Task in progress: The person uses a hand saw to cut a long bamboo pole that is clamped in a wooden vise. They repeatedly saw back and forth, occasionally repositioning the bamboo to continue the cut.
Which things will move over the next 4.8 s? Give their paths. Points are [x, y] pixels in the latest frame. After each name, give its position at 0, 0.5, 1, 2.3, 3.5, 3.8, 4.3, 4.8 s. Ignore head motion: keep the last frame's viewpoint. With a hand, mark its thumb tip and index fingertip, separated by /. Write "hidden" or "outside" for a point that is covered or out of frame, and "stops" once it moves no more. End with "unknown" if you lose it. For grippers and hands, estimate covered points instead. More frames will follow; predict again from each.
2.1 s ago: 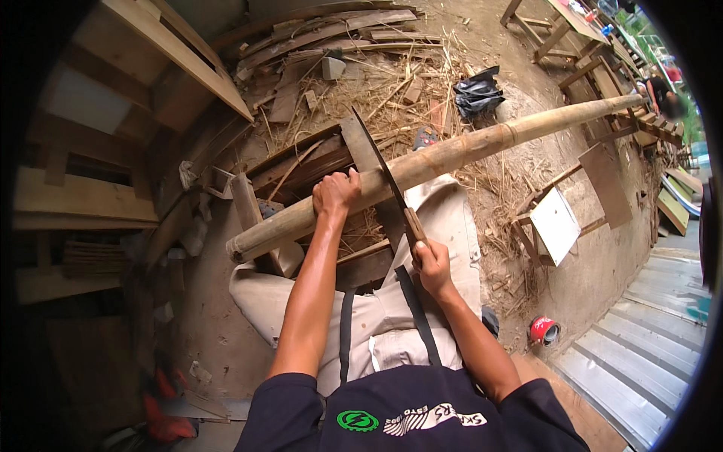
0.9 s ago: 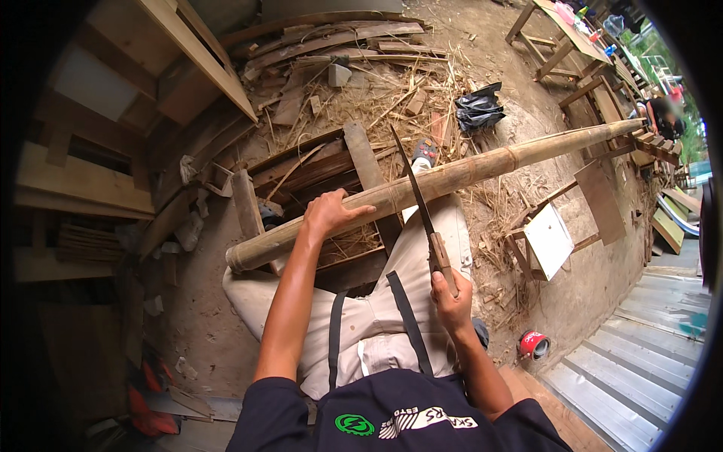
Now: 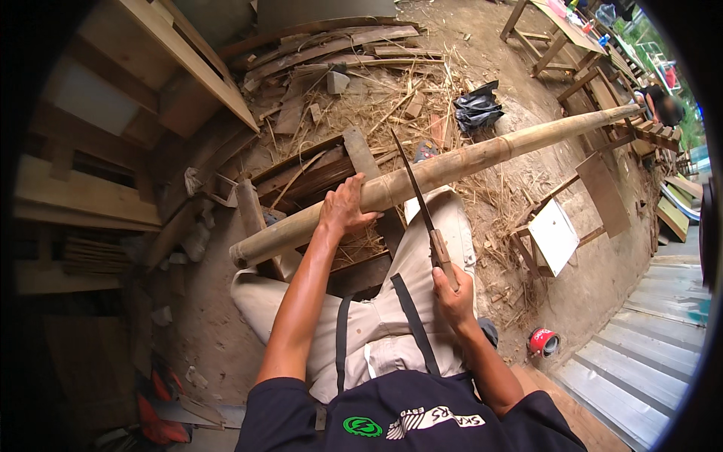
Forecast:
hand saw with wooden handle: [426, 215] [423, 214] [416, 207] [408, 218] [418, 244] [389, 193] [392, 201] [385, 176]
long bamboo pole: [441, 171] [441, 149] [435, 141] [443, 173] [440, 169] [449, 164] stops
left hand: [379, 217]/[363, 177] [368, 191]/[341, 169] [364, 178]/[337, 168] [376, 209]/[349, 207] [358, 187]/[350, 200] [355, 188]/[350, 199] [349, 185]/[347, 199] [349, 186]/[346, 198]
right hand: [435, 269]/[437, 283] [431, 272]/[435, 285] [425, 265]/[430, 278] [421, 273]/[426, 284] [436, 295]/[438, 303] [407, 238]/[410, 252] [410, 247]/[411, 259] [402, 223]/[403, 231]

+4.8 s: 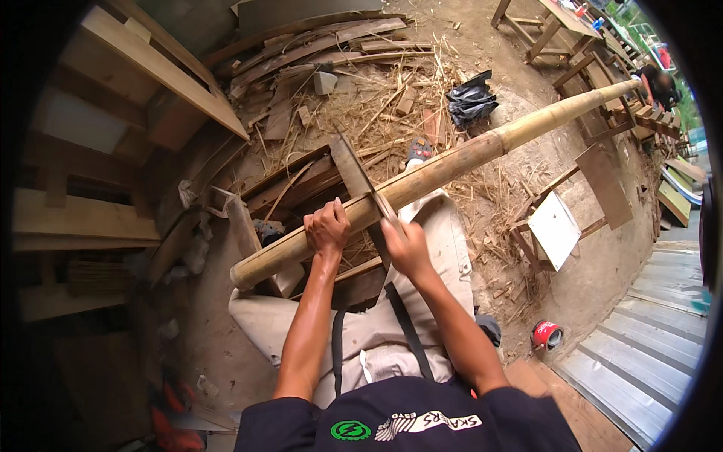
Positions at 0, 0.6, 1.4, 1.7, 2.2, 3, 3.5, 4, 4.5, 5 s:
hand saw with wooden handle: [373, 190] [379, 211] [422, 214] [424, 243] [412, 218] [389, 225] [354, 161] [351, 151] stops
long bamboo pole: [438, 171] [434, 170] [423, 169] [441, 140] [426, 132] [417, 132] [402, 139] [403, 139] [399, 142] [398, 144]
left hand: [338, 199]/[336, 210] [333, 192]/[331, 208] [333, 193]/[331, 193] [350, 191]/[328, 175] [342, 167]/[321, 170] [320, 151]/[318, 169] [320, 153]/[320, 172] [320, 155]/[318, 172] stops
right hand: [393, 239]/[395, 246] [396, 261]/[398, 269] [427, 292]/[433, 279] [422, 316]/[428, 297] [432, 286]/[433, 276] [414, 284]/[414, 291] [382, 212]/[383, 217] [372, 192]/[377, 202] stops

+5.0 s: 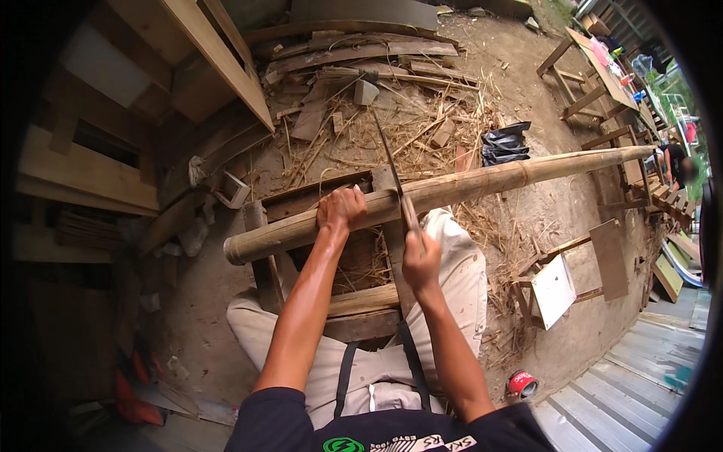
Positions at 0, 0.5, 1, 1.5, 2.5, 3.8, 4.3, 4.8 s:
hand saw with wooden handle: [399, 188] [409, 217] [402, 195] [406, 203] [410, 221] [403, 210] [421, 265] [407, 219]
long bamboo pole: [443, 190] [440, 191] [444, 195] [446, 195] [447, 198] [444, 191] [444, 185] [452, 178]
right hand: [412, 240]/[409, 250] [423, 278]/[418, 284] [415, 250]/[414, 256] [422, 254]/[418, 263] [425, 274]/[419, 280] [413, 260]/[411, 263] [432, 315]/[427, 314] [424, 272]/[420, 282]

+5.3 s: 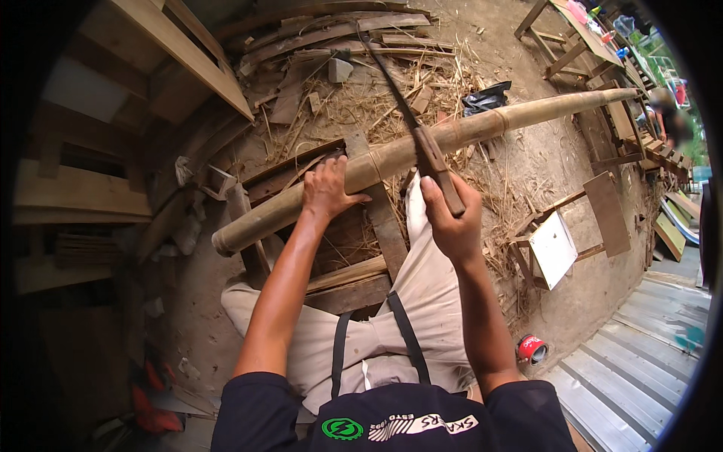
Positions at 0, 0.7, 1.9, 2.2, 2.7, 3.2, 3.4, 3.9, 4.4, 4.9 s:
hand saw with wooden handle: [415, 127] [423, 222] [381, 114] [384, 118] [386, 118] [379, 108] [372, 111] [375, 110] [390, 114] [388, 115]
long bamboo pole: [435, 140] [456, 172] [456, 172] [457, 171] [461, 170] [443, 167] [437, 170] [443, 170] [452, 179] [449, 179]
short split bamboo half: hidden hidden hidden hidden hidden [336, 224] [239, 220] [132, 270] [273, 189] [269, 181]
left hand: [365, 197]/[342, 160] [382, 230]/[366, 188] [378, 229]/[369, 193] [376, 227]/[369, 195] [375, 230]/[368, 203] [357, 230]/[350, 218] [266, 231]/[238, 230] [38, 288]/[39, 270] [188, 218]/[191, 211] [245, 211]/[233, 206]
right hand: [425, 183]/[424, 198] [427, 276]/[430, 284] [393, 160]/[393, 157] [386, 161]/[391, 156] [393, 161]/[393, 158] [389, 143]/[388, 142] [385, 137]/[392, 136] [394, 144]/[399, 140] [405, 163]/[405, 157] [406, 165]/[405, 157]

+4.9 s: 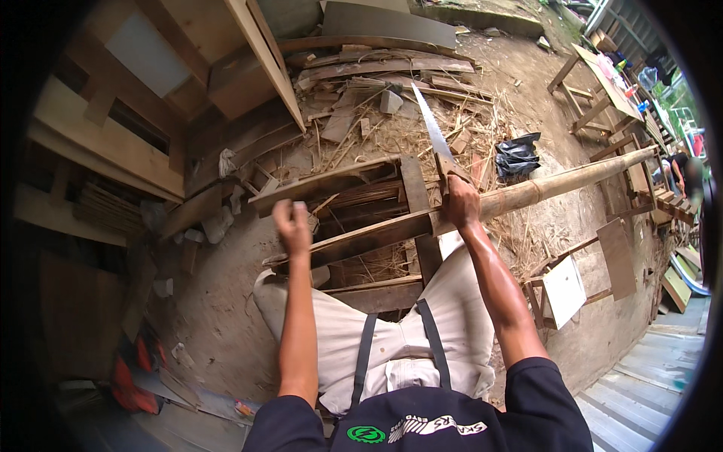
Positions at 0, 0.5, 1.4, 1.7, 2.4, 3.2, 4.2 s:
hand saw with wooden handle: [439, 145] [439, 145] [474, 183] [441, 222] [433, 222] [446, 265] [444, 261]
long bamboo pole: [483, 206] [482, 206] [479, 194] [478, 198] [480, 184] [480, 184] [473, 185]
left hand: [301, 202]/[288, 196] [393, 246]/[369, 226] [384, 234]/[357, 213] [386, 238]/[362, 205] [397, 184]/[375, 201] [389, 184]/[372, 196] [388, 187]/[373, 206]
right hand: [449, 189]/[449, 183] [447, 187]/[450, 185] [474, 222]/[479, 221] [457, 262]/[451, 273] [443, 269]/[441, 280] [457, 312]/[450, 320] [453, 308]/[447, 315]

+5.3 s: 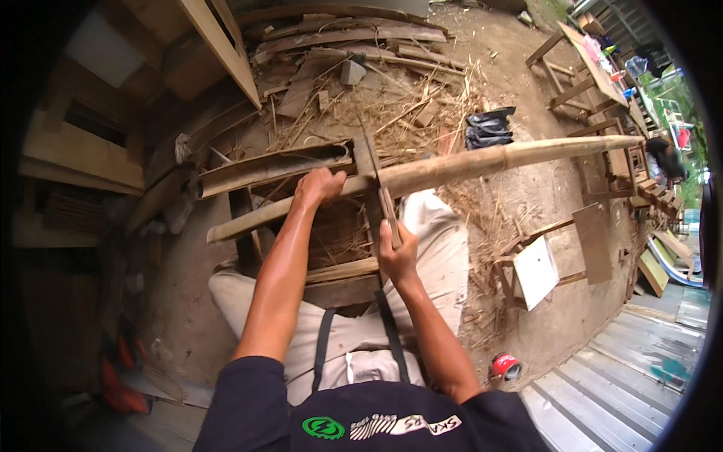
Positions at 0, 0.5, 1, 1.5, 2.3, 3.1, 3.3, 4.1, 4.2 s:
hand saw with wooden handle: [380, 186] [391, 218] [436, 226] [407, 263] [402, 249] [394, 225] [409, 269] [396, 229] [408, 276]
long bamboo pole: [436, 171] [438, 183] [443, 186] [444, 196] [442, 194] stops
left hand: [341, 178]/[326, 190] [343, 191]/[330, 204] [361, 193]/[336, 207] [361, 209]/[337, 207] [349, 197]/[338, 213] [343, 203]/[340, 217] [342, 196]/[338, 212] [343, 199]/[337, 215] [340, 193]/[336, 209]
right hand: [387, 224]/[387, 236] [398, 252]/[394, 259] [437, 296]/[436, 304] [420, 318]/[422, 325] [414, 312]/[410, 319] [412, 286]/[408, 295] [420, 317]/[415, 317] [406, 274]/[403, 287] [416, 321]/[411, 325]

